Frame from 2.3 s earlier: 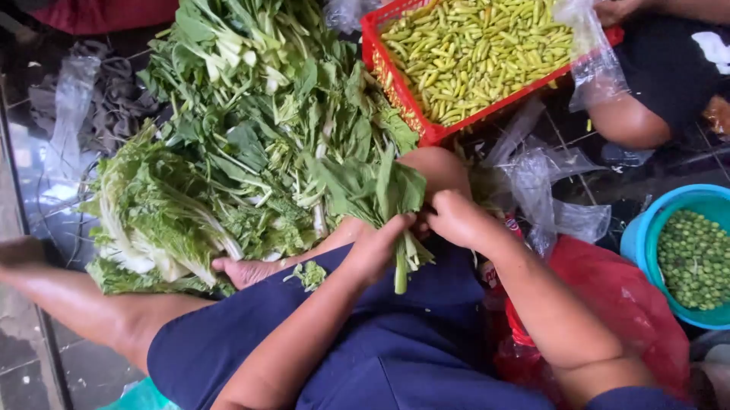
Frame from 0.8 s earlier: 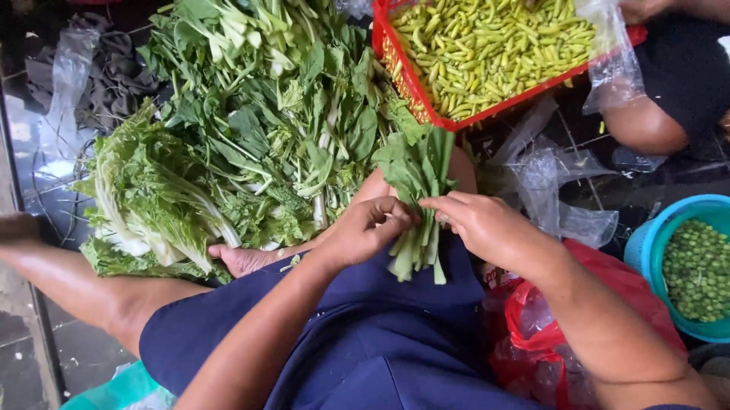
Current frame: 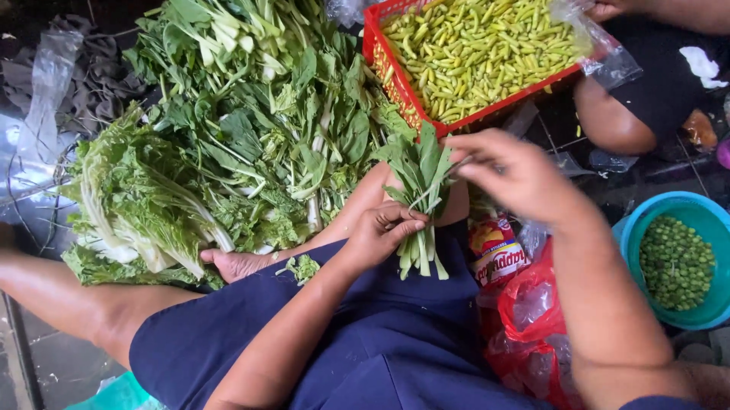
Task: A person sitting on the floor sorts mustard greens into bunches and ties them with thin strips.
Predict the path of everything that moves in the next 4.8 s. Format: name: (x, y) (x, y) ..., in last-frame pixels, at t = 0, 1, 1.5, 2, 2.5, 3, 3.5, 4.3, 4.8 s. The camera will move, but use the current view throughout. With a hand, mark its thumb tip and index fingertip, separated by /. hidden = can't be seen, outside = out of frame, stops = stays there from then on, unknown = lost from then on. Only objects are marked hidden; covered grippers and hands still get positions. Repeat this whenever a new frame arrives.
thin tying strip: (454, 171) (426, 217) (415, 258) (413, 254) (413, 252) (403, 238) (418, 220) (424, 225) (422, 230)
left hand: (424, 228)/(426, 222) (419, 234)/(413, 229) (423, 232)/(431, 233) (423, 235)/(424, 239) (422, 236)/(425, 237) (424, 232)/(422, 225) (388, 217)/(390, 216) (406, 235)/(408, 221) (397, 224)/(404, 227)
right hand: (466, 173)/(449, 142) (429, 232)/(429, 218) (431, 224)/(427, 222) (432, 227)/(430, 220) (430, 227)/(438, 213) (432, 232)/(431, 227) (456, 219)/(457, 216) (433, 227)/(434, 221) (436, 245)/(436, 239)

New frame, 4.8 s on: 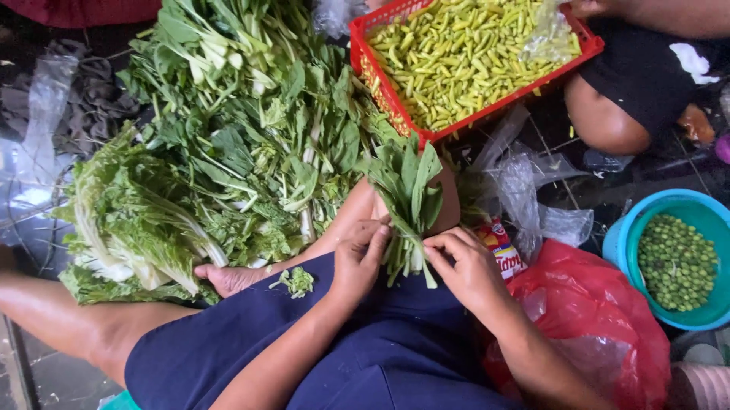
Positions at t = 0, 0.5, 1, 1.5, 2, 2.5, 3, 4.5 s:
thin tying strip: (411, 236) (415, 211) (414, 233) (432, 218) (421, 225) (407, 231) hidden hidden
left hand: (385, 230)/(393, 232) (403, 214)/(404, 202) (382, 217)/(384, 219) (414, 233)/(411, 230) (411, 234)/(409, 234) (406, 242)/(400, 234) (410, 249)/(408, 250) (389, 230)/(400, 232)
right hand: (425, 250)/(426, 244) (429, 240)/(425, 240) (432, 239)/(430, 242) (419, 235)/(424, 235) (425, 228)/(428, 228) (417, 271)/(421, 265) (413, 238)/(417, 234) (400, 255)/(423, 229)

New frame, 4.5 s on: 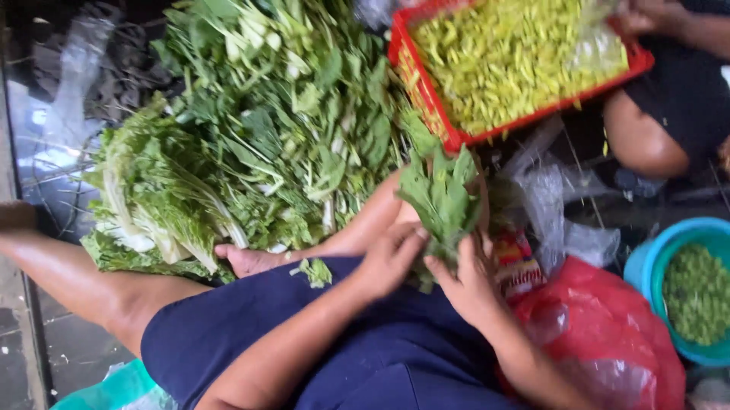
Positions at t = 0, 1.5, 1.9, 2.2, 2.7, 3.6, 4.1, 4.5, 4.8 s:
bunch of mustard greens: (440, 211) (452, 90) stops
bunch of mustard greens: hidden hidden hidden hidden hidden hidden (345, 140) (344, 136) (341, 121)
pale cabbage leaf with white stalk: (339, 125) (339, 125) (257, 96) (197, 116) hidden hidden hidden hidden hidden
loose green leaf: hidden hidden hidden (277, 160) (355, 89) hidden hidden hidden hidden
left hand: (423, 235)/(431, 239) (321, 146)/(316, 140) (294, 123)/(299, 126) (236, 146)/(245, 147) (181, 200)/(127, 210) (323, 154)/(315, 151) (349, 162)/(327, 159) (348, 147)/(319, 159) (346, 104)/(330, 151)
right hand: (426, 261)/(451, 237) (369, 116)/(376, 114) (326, 156)/(328, 163) (303, 162)/(304, 170) (349, 101)/(341, 109) (343, 151)/(370, 153) (360, 156)/(385, 159) (352, 141)/(374, 147) (339, 119)/(358, 126)

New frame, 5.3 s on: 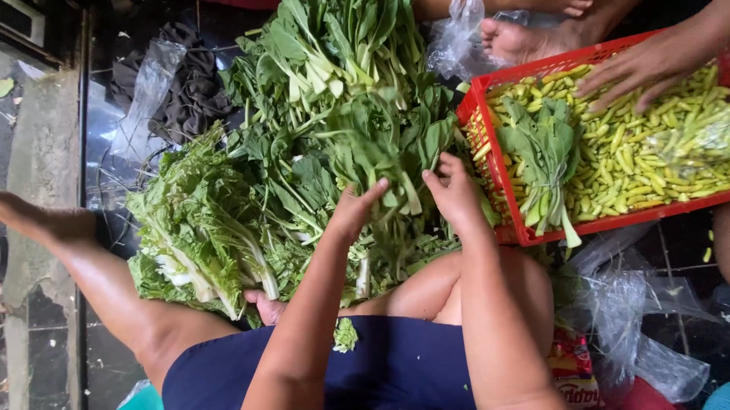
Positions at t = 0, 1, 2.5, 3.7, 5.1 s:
bunch of mustard greens: (386, 165) (358, 190) (340, 222) (342, 209) (338, 201)
left hand: (384, 182)/(368, 184) (347, 205)/(355, 210) (322, 216)/(362, 218) (343, 231)/(356, 224) (337, 207)/(352, 199)
right hand: (426, 172)/(444, 160) (432, 156)/(432, 155) (368, 210)/(342, 209) (367, 252)/(353, 231) (371, 239)/(377, 231)

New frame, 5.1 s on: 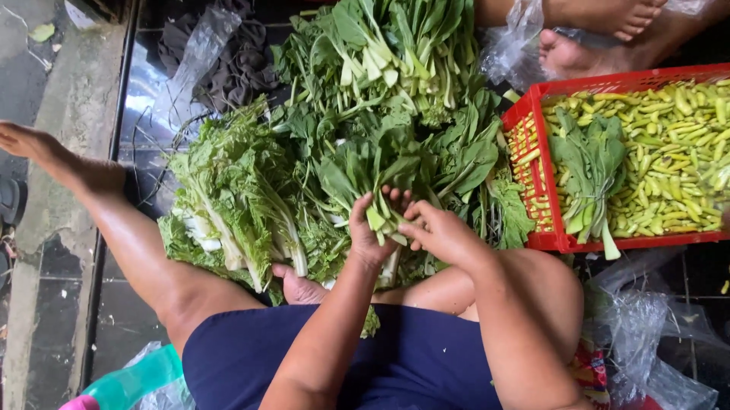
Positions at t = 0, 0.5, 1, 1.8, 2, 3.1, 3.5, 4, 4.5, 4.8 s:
bunch of mustard greens: (373, 186) (374, 189) (400, 188) (441, 171) (445, 176) (413, 194) (370, 241) (350, 231) (345, 230) (364, 242)
thin tying strip: hidden hidden hidden hidden hidden hidden hidden hidden (505, 198) (521, 236)
left hand: (370, 192)/(385, 186) (380, 196)/(396, 183) (415, 222)/(425, 222) (387, 205)/(418, 214) (403, 208)/(415, 205) (391, 201)/(407, 192) (379, 250)/(383, 257) (369, 239)/(378, 235) (366, 256)/(370, 226) (403, 293)/(412, 240)
right hand: (404, 227)/(408, 221) (413, 226)/(407, 215) (447, 182)/(419, 217) (417, 186)/(425, 159) (424, 190)/(421, 174) (379, 223)/(388, 187) (379, 246)/(409, 245) (501, 197)/(503, 202) (515, 184)/(513, 180) (531, 226)/(512, 220)

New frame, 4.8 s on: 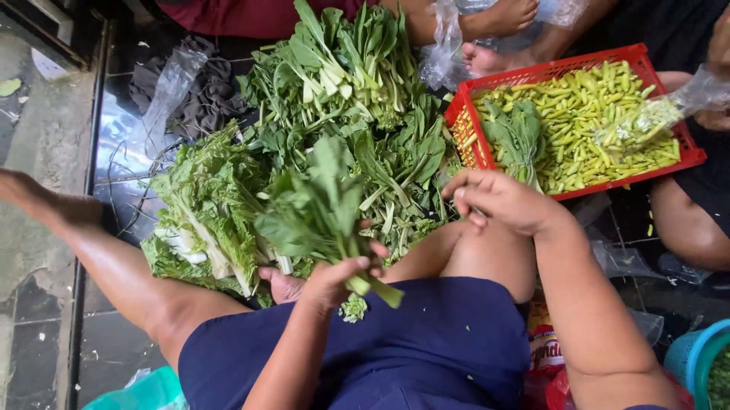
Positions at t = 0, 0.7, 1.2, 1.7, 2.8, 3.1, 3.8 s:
bunch of mustard greens: (328, 225) (455, 254) (477, 268) (476, 265) (481, 273) (480, 275) (474, 268)
thin tying strip: (456, 203) hidden hidden hidden (493, 283) (489, 283) (482, 283)
left hand: (369, 263)/(371, 221) (485, 300)/(464, 275) (446, 279)/(457, 252) (445, 255)/(445, 262) (482, 284)/(487, 274) (489, 284)/(474, 282) (481, 284)/(484, 278)
right hand: (462, 194)/(447, 191) (483, 291)/(485, 271) (504, 296)/(471, 269) (496, 314)/(477, 289) (507, 296)/(499, 281) (474, 286)/(461, 255) (483, 295)/(486, 293)

